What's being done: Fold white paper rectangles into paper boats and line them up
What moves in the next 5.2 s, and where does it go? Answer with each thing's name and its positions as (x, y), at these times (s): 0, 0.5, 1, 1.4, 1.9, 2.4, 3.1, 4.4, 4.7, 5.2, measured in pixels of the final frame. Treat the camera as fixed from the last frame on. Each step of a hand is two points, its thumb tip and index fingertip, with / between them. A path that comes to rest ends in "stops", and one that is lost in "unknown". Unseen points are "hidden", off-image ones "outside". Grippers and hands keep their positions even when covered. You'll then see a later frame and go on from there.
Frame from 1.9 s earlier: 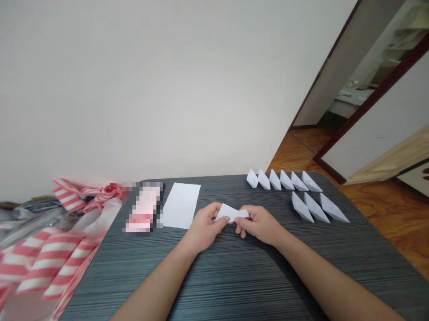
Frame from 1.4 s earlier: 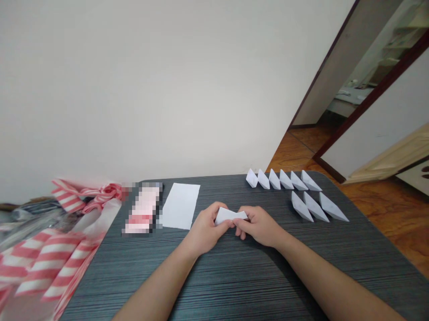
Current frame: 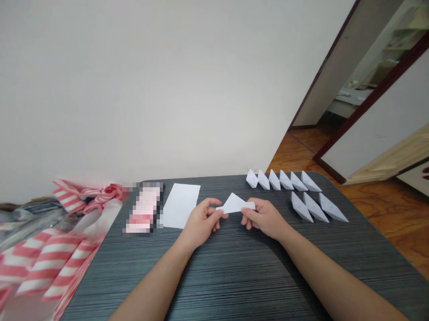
partly folded white paper: (234, 203) (233, 204) (231, 208) (228, 208) (227, 208) (227, 208) (228, 212) stops
left hand: (224, 210)/(222, 206) (225, 211)/(223, 207) (228, 215)/(227, 207) (227, 215)/(226, 207) (226, 214)/(224, 207) (226, 214)/(224, 208) (228, 217)/(230, 217) (228, 213)/(230, 214) (227, 213)/(229, 218) (229, 216)/(229, 225)
right hand: (241, 210)/(245, 218) (241, 210)/(245, 217) (239, 213)/(242, 221) (240, 211)/(243, 219) (243, 207)/(243, 204) (244, 210)/(245, 206) (242, 212)/(240, 215) (241, 215)/(232, 209) (240, 215)/(233, 213) (240, 212)/(241, 223)

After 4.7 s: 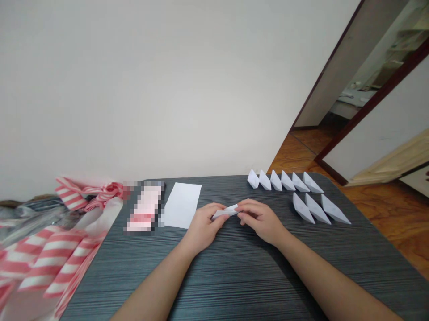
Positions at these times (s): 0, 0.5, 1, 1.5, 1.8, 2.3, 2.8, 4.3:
partly folded white paper: (225, 212) (226, 214) (227, 215) (227, 214) (227, 214) (225, 223) stops
left hand: (228, 214)/(230, 218) (230, 216)/(230, 226) (230, 219)/(231, 211) (228, 216)/(230, 219) (228, 216)/(230, 219) (230, 217)/(232, 217) (230, 218)/(232, 225) (231, 218)/(233, 227)
right hand: (241, 215)/(234, 214) (241, 213)/(242, 223) (241, 214)/(243, 224) (239, 213)/(238, 206) (240, 213)/(241, 222) (239, 216)/(242, 226) stops

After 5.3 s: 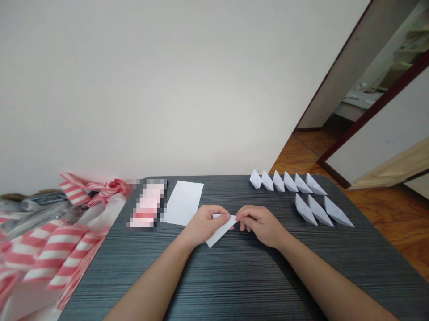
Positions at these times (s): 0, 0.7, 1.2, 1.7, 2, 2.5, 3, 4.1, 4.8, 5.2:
partly folded white paper: (222, 227) (223, 227) (223, 228) (226, 222) (228, 222) (229, 215) (231, 211) (233, 230) (232, 213) (231, 213)
left hand: (232, 216)/(233, 223) (232, 218)/(234, 225) (232, 218)/(235, 226) (231, 215)/(233, 220) (233, 217)/(233, 225) (231, 214)/(231, 219) (231, 213)/(232, 218) (232, 220)/(237, 216) (226, 212)/(228, 212) (227, 212)/(231, 213)
right hand: (242, 219)/(237, 222) (240, 214)/(237, 222) (237, 219)/(236, 227) (240, 217)/(240, 224) (239, 218)/(239, 226) (240, 214)/(242, 221) (242, 211)/(244, 219) (241, 213)/(242, 221) (245, 209)/(243, 214) (247, 208)/(244, 209)

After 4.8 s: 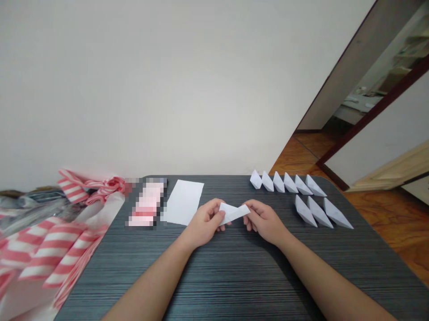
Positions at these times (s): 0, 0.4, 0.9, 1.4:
left hand: (226, 211)/(229, 212) (227, 212)/(232, 213) (227, 211)/(231, 214) (233, 218)/(231, 222)

